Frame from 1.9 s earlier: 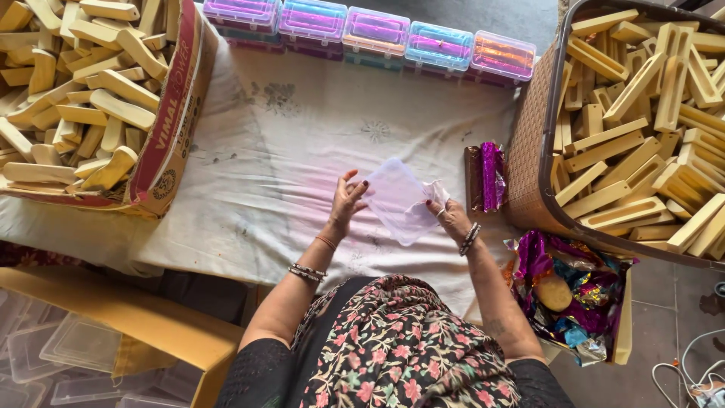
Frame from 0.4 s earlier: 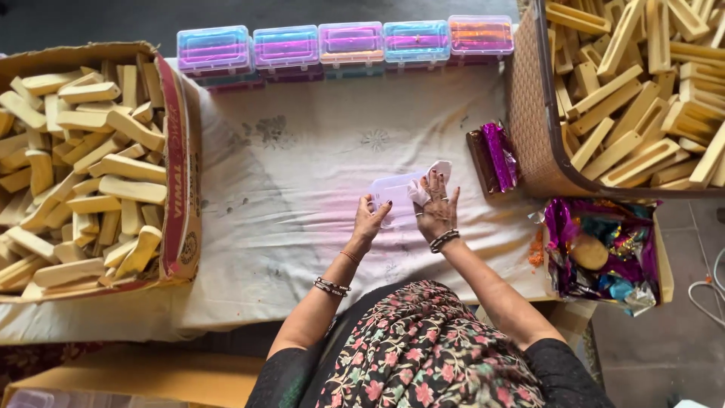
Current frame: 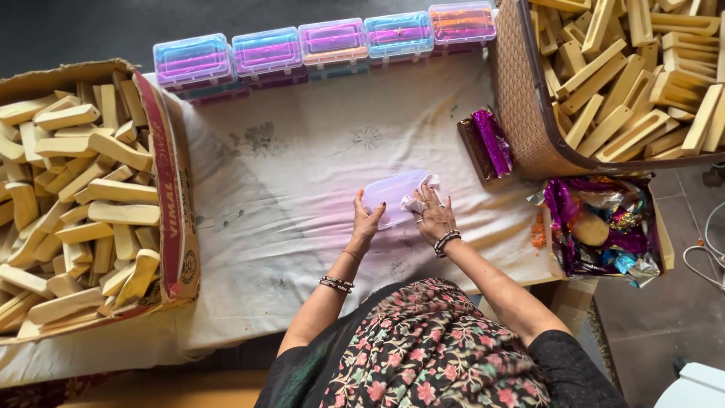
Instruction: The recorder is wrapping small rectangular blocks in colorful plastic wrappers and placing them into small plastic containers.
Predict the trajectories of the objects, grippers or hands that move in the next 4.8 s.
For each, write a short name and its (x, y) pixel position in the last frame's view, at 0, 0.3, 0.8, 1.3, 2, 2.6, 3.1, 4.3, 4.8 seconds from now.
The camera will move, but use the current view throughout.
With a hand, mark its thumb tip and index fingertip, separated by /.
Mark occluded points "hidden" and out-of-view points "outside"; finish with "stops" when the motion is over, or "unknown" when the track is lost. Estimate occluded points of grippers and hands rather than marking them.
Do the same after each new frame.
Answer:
clear plastic hinged container: (394, 198) (406, 196) (411, 194) (402, 204) (412, 196) (411, 195) (407, 201) stops
white wiping cloth: (419, 197) (392, 212) (387, 188) (415, 180) (401, 199) (397, 192) (431, 174) (468, 201) (467, 198)
left hand: (385, 204)/(362, 188) (386, 213)/(367, 193) (388, 217)/(374, 195) (391, 215)/(374, 196) (386, 208)/(373, 194) (381, 203)/(375, 190) (375, 199)/(380, 192) (386, 208)/(372, 192) (373, 193)/(381, 197)
right hand: (408, 214)/(409, 193) (387, 223)/(384, 199) (383, 216)/(382, 191) (398, 202)/(400, 178) (389, 225)/(392, 196) (387, 218)/(388, 190) (412, 199)/(418, 173) (450, 209)/(461, 187) (435, 204)/(441, 184)

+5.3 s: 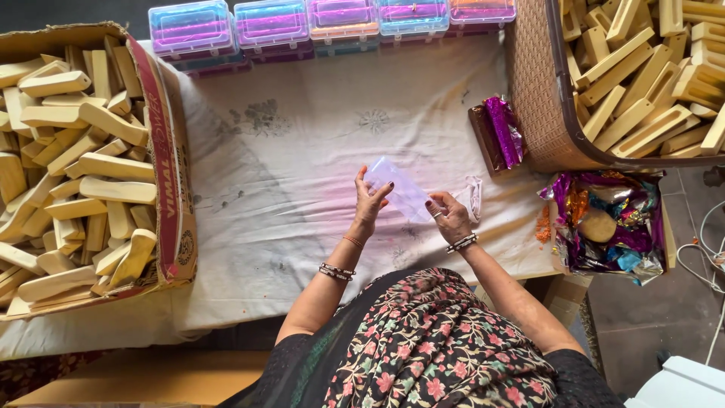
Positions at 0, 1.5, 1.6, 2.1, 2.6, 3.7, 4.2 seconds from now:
clear plastic hinged container: (399, 189) (412, 162) stops
purple foil-wrapped block: (505, 131) (505, 131) (505, 131) (501, 128) (505, 124) (469, 152) (424, 196)
left hand: (390, 186)/(364, 167) (375, 191)/(362, 178) (374, 192)/(361, 179) (367, 194)/(361, 185) (376, 199)/(366, 183) (381, 186)/(375, 167) (399, 198)/(404, 172)
right hand: (427, 200)/(428, 197) (444, 214)/(448, 199) (445, 218)/(448, 203) (499, 168)/(500, 163) (495, 153)/(505, 142) (496, 168)/(486, 164) (457, 192)/(441, 192)

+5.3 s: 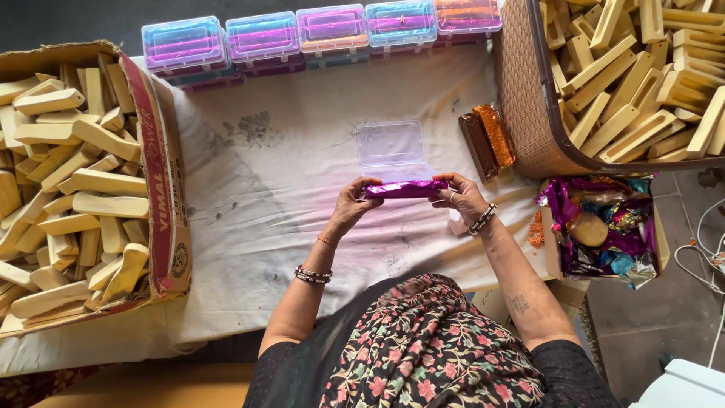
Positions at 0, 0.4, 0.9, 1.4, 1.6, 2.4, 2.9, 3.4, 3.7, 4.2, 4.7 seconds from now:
purple foil-wrapped block: (404, 189) (406, 186) (406, 173) (400, 179) (399, 201) (398, 204) (396, 205) (400, 209) stops
brown foil-wrapped block: (477, 145) (477, 145) (477, 145) (477, 145) (477, 145) (477, 145) (477, 145) (477, 145) (483, 144) (481, 145) (439, 180)
left hand: (382, 201)/(381, 183) (380, 189)/(379, 177) (383, 178)/(381, 166) (377, 184)/(376, 176) (371, 200)/(371, 195) (362, 199)/(363, 186) (375, 204)/(374, 199) (360, 199)/(365, 196) (356, 198)/(360, 192) (356, 200)/(359, 194) (373, 189)/(370, 175)
right hand: (438, 191)/(434, 178) (435, 196)/(433, 177) (433, 176)/(432, 164) (426, 180)/(426, 170) (422, 201)/(424, 191) (423, 203)/(423, 194) (422, 207)/(420, 200) (435, 191)/(437, 185) (483, 170)/(506, 159) (478, 173)/(494, 165) (475, 196)/(456, 192)

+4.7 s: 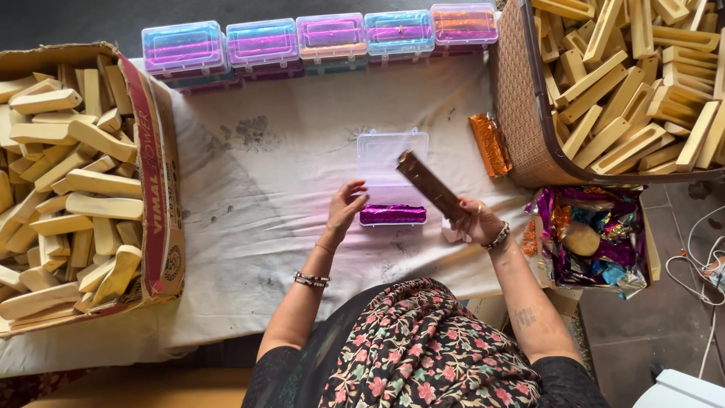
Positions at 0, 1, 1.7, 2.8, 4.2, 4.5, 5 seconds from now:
brown foil-wrapped block: (431, 186) (393, 199) (395, 196) stops
orange foil-wrapped block: (489, 145) (489, 145) (489, 145) (489, 145) (486, 147) (464, 167) (468, 163)
left hand: (367, 195)/(364, 181) (369, 193)/(365, 189) (375, 202)/(374, 190) (351, 204)/(343, 188) (353, 205)/(353, 195) stops
right hand: (466, 203)/(448, 198) (420, 213)/(419, 191) (420, 195)/(420, 187) (453, 183)/(456, 177) (491, 176)/(490, 157) (479, 192)/(477, 173) (482, 180)/(484, 173)

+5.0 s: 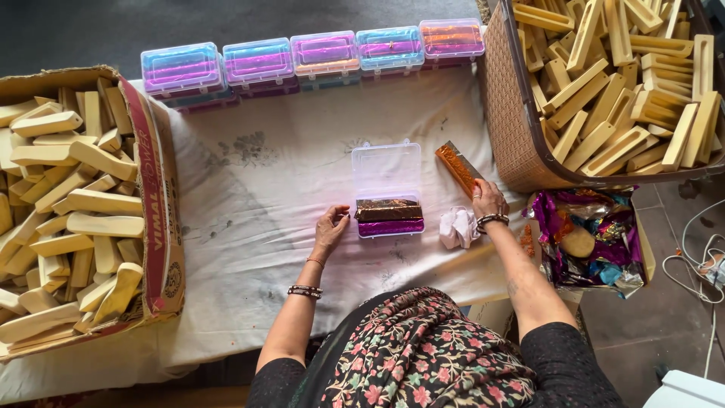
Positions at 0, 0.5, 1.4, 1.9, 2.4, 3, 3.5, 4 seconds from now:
orange foil-wrapped block: (460, 169) (464, 168) (457, 170) (403, 218) (386, 212) (390, 213) (392, 214) (391, 196)
left hand: (347, 216)/(347, 207) (347, 217)/(347, 207) (345, 214)/(344, 206) (384, 221)/(378, 177) (368, 216)/(365, 203) (368, 215)/(363, 208) (372, 217)/(372, 207) (368, 197)/(364, 189)
right hand: (475, 186)/(476, 178) (482, 182)/(482, 175) (471, 191)/(466, 188) (436, 226)/(417, 222) (422, 208)/(410, 204) (419, 224)/(414, 202) (421, 214)/(416, 204) (412, 195)/(414, 187)

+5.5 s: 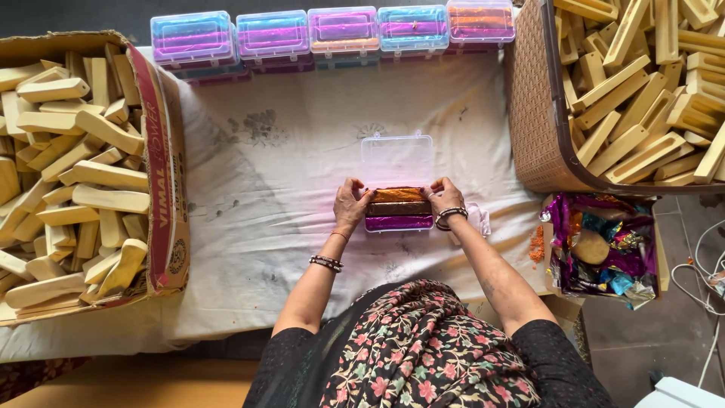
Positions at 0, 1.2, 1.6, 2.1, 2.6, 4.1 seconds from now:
clear plastic hinged container: (399, 193) (399, 193) (397, 208) (396, 209) (397, 205) (306, 93)
purple foil-wrapped block: (399, 223) (399, 223) (399, 223) (395, 221) (397, 218) (309, 108)
brown foil-wrapped block: (399, 210) (399, 210) (399, 210) (393, 211) (397, 205) (306, 94)
orange foil-wrapped block: (399, 195) (397, 194) (397, 194) (394, 193) (396, 191) (303, 80)
left hand: (374, 190)/(360, 185) (358, 176)/(354, 167) (348, 170)/(363, 174) (373, 211)/(361, 188) (353, 206)/(351, 198) (280, 110)/(271, 108)
right hand: (421, 189)/(434, 188) (444, 174)/(436, 184) (455, 170)/(437, 171) (416, 216)/(426, 195) (438, 208)/(440, 204) (392, 222)/(394, 196)

